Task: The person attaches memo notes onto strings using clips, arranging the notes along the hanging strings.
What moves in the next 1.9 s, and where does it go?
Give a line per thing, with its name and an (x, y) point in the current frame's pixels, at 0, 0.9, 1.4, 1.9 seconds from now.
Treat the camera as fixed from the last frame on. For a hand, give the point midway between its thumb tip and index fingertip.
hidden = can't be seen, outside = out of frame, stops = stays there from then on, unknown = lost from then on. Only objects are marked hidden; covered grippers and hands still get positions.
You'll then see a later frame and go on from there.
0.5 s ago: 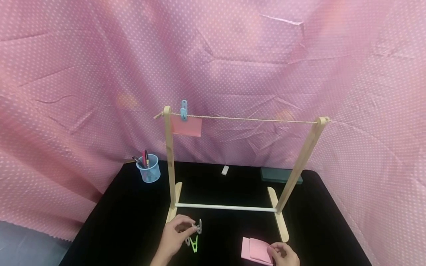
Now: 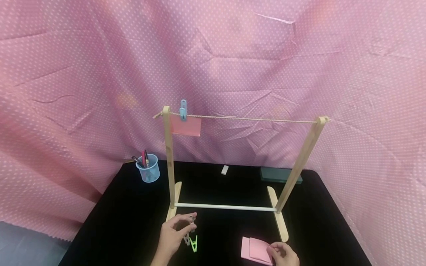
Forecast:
gray clothespin: (192, 221) (195, 212) (208, 193) hidden
pink memo note: (260, 250) (258, 247) (254, 225) hidden
left hand: (192, 221) (195, 209) (207, 193) unknown
right hand: (267, 247) (265, 244) (261, 221) unknown

